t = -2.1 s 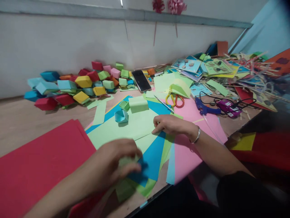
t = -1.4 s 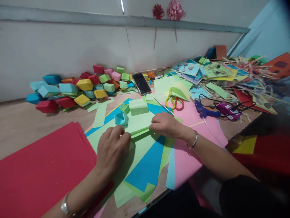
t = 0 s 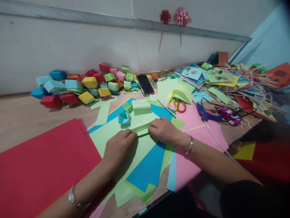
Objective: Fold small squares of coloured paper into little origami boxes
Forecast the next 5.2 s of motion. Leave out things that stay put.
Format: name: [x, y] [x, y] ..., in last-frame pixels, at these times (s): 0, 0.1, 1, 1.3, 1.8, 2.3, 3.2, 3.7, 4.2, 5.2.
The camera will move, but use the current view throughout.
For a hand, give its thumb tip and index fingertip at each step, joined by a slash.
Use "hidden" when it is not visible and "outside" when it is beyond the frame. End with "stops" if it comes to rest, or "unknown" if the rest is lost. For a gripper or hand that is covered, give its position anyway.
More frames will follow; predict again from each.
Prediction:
light green folded paper strip: [141, 128] [142, 128] [142, 128] [142, 128] [145, 129] [143, 128] [140, 129] [136, 132] [145, 134] [135, 153]
left hand: [132, 137]/[133, 141] [133, 137]/[132, 141] [132, 132]/[128, 139] [133, 132]/[130, 135] [136, 134]/[138, 137] [137, 137]/[136, 141] [146, 148]/[143, 131] [127, 152]/[119, 164] [125, 142]/[131, 143] [146, 138]/[139, 131]
right hand: [152, 128]/[153, 132] [151, 129]/[153, 132] [150, 129]/[153, 130] [149, 128]/[151, 130] [158, 129]/[160, 133] [148, 133]/[151, 136] [148, 132]/[151, 134] [149, 132]/[151, 135] [152, 126]/[148, 126] [148, 130]/[140, 122]

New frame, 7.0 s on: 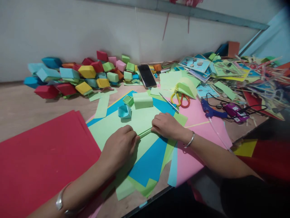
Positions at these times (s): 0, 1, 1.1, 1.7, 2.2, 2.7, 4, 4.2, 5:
light green folded paper strip: [145, 133] [141, 134] [142, 134] [143, 133] [139, 136] [139, 136] [142, 132] [141, 132] [142, 124]
left hand: [137, 136]/[133, 143] [137, 135]/[133, 142] [137, 135]/[133, 142] [137, 135]/[134, 142] [127, 143]/[115, 152] [130, 144]/[127, 142] [132, 136]/[133, 140] [132, 136]/[133, 135] [129, 128]/[133, 125]
right hand: [150, 128]/[155, 127] [145, 134]/[146, 135] [149, 131]/[150, 133] [153, 129]/[148, 130] [154, 130]/[150, 133] [150, 130]/[151, 133] [148, 127]/[150, 128] [149, 126]/[148, 126] [149, 125]/[149, 124]

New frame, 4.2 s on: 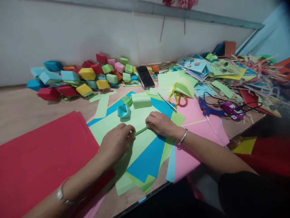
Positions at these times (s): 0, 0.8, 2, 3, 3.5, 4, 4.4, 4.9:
light green folded paper strip: [140, 131] [141, 123] [148, 131] [145, 134] [144, 136] [145, 133] [145, 127] [114, 109]
left hand: [131, 135]/[133, 134] [128, 127]/[133, 124] [149, 137]/[144, 140] [142, 139]/[141, 144] unknown
right hand: [148, 124]/[147, 125] [148, 124]/[147, 123] [154, 115]/[146, 127] [141, 142]/[145, 134] [144, 138]/[148, 137] [155, 129]/[151, 133] [161, 119]/[162, 124] [135, 115]/[136, 118]

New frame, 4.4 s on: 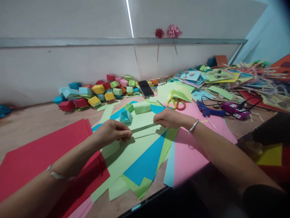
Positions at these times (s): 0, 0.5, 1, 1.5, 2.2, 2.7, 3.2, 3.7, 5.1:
light green folded paper strip: [143, 128] [114, 109] [107, 116] [112, 118] [90, 131] [116, 112] [116, 112] [114, 110] [116, 111]
left hand: [132, 133]/[128, 134] [129, 118]/[129, 122] [120, 113]/[122, 128] [109, 107]/[111, 113] [87, 95]/[90, 108] [123, 117]/[120, 127] [125, 119]/[123, 126] [128, 124]/[125, 125] [129, 126]/[127, 124]
right hand: [158, 121]/[160, 125] [133, 115]/[133, 118] [125, 122]/[128, 122] [124, 127]/[123, 126] [119, 140]/[115, 142] [128, 121]/[126, 122] [125, 127]/[126, 129] [125, 126]/[129, 128] [127, 127]/[131, 123]

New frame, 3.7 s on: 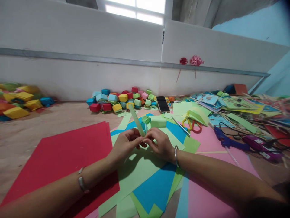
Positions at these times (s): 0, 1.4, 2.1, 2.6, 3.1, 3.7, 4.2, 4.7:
light green folded paper strip: [137, 121] [138, 123] [145, 124] [146, 128] [144, 120] [148, 121] [139, 124] [136, 126]
left hand: [147, 138]/[143, 138] [147, 140]/[145, 137] [148, 139]/[143, 141] [149, 138]/[143, 139] [146, 136]/[142, 141] [147, 137]/[143, 132] [145, 140]/[141, 138] [148, 139]/[142, 140]
right hand: [143, 139]/[145, 142] [144, 140]/[148, 136] [146, 141]/[146, 139] [146, 139]/[145, 139] [144, 137]/[146, 138] [144, 138]/[149, 134] [143, 140]/[146, 136] [144, 139]/[146, 137]

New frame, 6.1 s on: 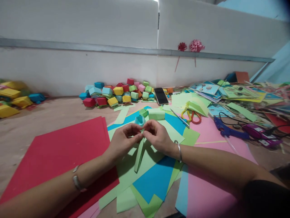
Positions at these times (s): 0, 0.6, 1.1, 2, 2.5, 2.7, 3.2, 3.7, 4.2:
light green folded paper strip: [140, 153] [138, 151] [138, 119] [146, 128] [144, 124] [144, 124] [142, 121] [140, 125] [141, 142]
right hand: [144, 133]/[145, 129] [142, 136]/[138, 136] [142, 130]/[146, 129] [142, 131]/[143, 132] [142, 131]/[147, 133] [143, 130]/[146, 132] [141, 132]/[146, 127] [142, 135]/[144, 131] [147, 134]/[143, 137]

